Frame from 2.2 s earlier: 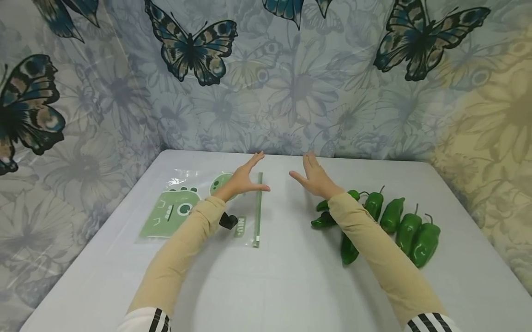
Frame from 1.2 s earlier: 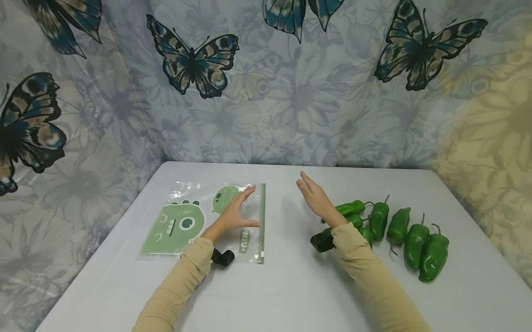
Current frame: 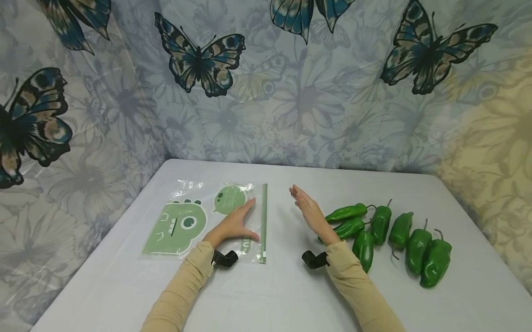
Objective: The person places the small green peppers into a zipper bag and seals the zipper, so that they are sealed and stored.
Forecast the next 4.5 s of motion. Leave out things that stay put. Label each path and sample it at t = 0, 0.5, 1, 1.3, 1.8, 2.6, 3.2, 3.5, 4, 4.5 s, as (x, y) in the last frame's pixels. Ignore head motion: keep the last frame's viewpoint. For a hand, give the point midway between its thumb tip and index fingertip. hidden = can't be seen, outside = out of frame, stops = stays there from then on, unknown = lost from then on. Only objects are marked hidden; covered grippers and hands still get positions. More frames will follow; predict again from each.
clear zipper bag with green cartoon print: (206, 220) (206, 220) (206, 220) (211, 219) (213, 220) (214, 219) (214, 219) (214, 219) (214, 220) (219, 222)
right hand: (302, 189) (305, 193) (294, 203) (286, 214) (281, 227) (273, 221) (270, 218) (271, 220) (268, 219) (266, 221)

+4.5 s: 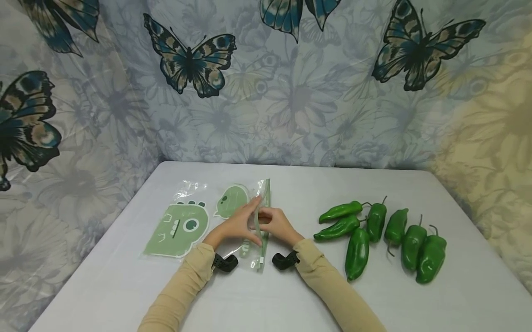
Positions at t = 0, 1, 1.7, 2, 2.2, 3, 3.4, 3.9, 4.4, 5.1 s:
clear zipper bag with green cartoon print: (211, 223) (216, 218) (218, 219) (217, 218) (216, 218) (215, 216) stops
left hand: (268, 220) (269, 217) (264, 217) (261, 216) (258, 213) (256, 210) (257, 210) (255, 209) (247, 203) (241, 198)
right hand: (260, 221) (259, 225) (262, 222) (263, 221) (262, 221) (264, 219) (265, 217) (274, 213) (294, 202) (355, 216)

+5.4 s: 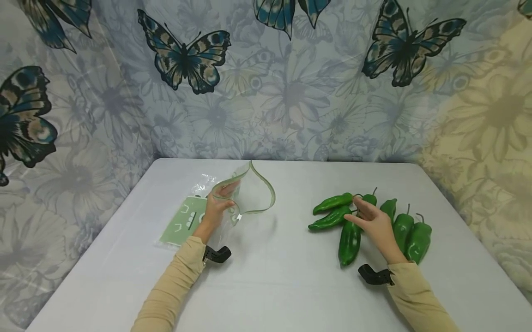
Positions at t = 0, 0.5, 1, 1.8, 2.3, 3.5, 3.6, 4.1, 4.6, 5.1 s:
clear zipper bag with green cartoon print: (216, 206) (212, 206) (211, 207) (209, 204) stops
large green pepper: (349, 243) (349, 243) (347, 247) (349, 245) (351, 241) (349, 233) (349, 232) (343, 229) (342, 222) (341, 215)
left hand: (240, 192) (235, 190) (232, 190) stops
right hand: (361, 208) (363, 216) (358, 222) (363, 224) (365, 219) (367, 213) (366, 214) (362, 212) (365, 208) (362, 213)

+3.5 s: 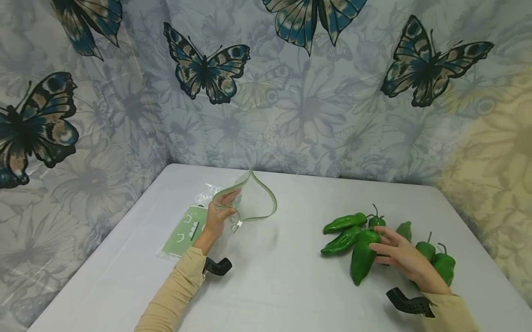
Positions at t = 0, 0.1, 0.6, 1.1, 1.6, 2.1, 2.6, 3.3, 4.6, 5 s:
large green pepper: (364, 256) (364, 255) (359, 252) (358, 245) (357, 239) (355, 234) (344, 229) (330, 216) (299, 201) (294, 197)
right hand: (381, 235) (381, 236) (377, 233) (379, 229) (377, 235) (377, 232) (367, 223) (354, 210) (322, 195) (316, 190)

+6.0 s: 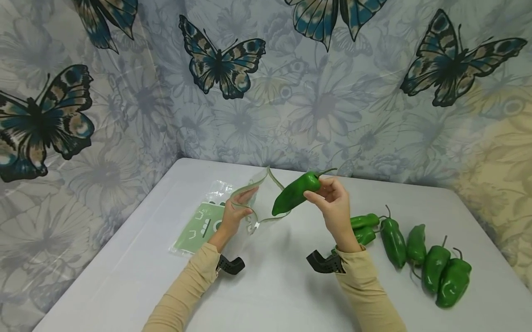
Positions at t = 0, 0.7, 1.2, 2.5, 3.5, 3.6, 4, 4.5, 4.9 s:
large green pepper: (295, 193) (282, 201) (278, 209) (266, 219) (264, 223) (263, 223) (256, 229) stops
right hand: (317, 189) (303, 196) (297, 201) (285, 210) (280, 216) (279, 217) (278, 217) (279, 216) (283, 213)

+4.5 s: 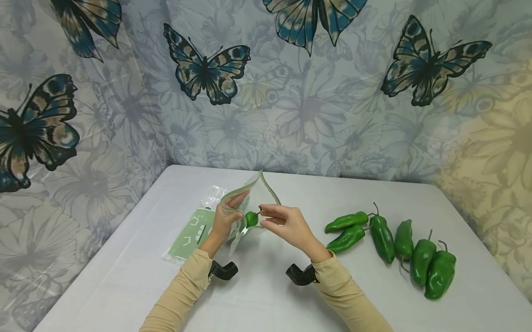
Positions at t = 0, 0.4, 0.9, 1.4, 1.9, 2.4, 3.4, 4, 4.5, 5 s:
right hand: (268, 217) (272, 214) (279, 207) (298, 202) (316, 209) (341, 212) (367, 209) (371, 219) (371, 229) (366, 233)

